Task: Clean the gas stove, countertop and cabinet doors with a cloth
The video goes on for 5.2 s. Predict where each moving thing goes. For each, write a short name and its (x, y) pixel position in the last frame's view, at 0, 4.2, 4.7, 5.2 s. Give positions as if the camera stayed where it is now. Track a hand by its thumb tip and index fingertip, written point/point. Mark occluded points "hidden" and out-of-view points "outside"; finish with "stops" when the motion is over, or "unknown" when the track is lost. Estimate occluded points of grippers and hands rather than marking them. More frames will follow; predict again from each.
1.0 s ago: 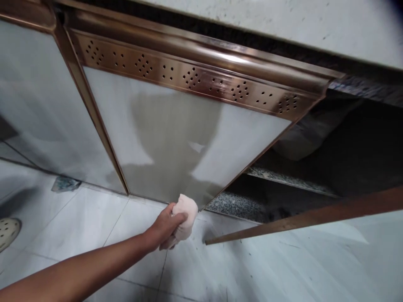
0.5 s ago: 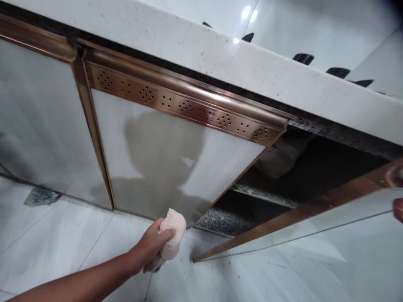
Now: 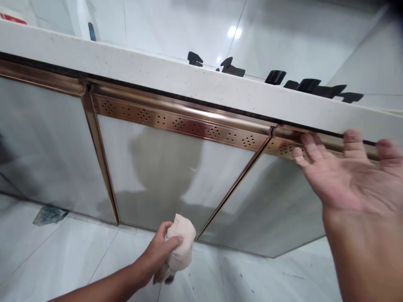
pink and purple cloth: (179, 245) (346, 156) (320, 151) (290, 144)
wide glass cabinet door with copper trim: (277, 201) (296, 202) stops
glass cabinet door with copper trim: (167, 168) (231, 192) (243, 185) (195, 184)
left hand: (183, 235)/(176, 226) (212, 117)/(231, 119) (234, 108)/(244, 118) (197, 143)/(194, 145)
right hand: (377, 141)/(339, 125) (291, 163)/(326, 146) unknown

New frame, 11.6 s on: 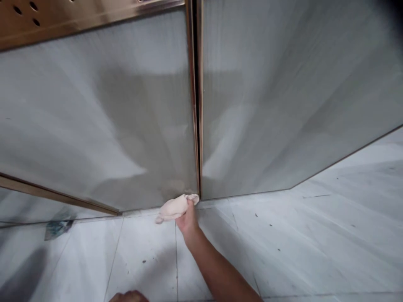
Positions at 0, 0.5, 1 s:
pink and purple cloth: (176, 207) (232, 126) (186, 232)
right hand: (191, 196)/(186, 196) (197, 148)/(211, 136) (180, 219)/(182, 215)

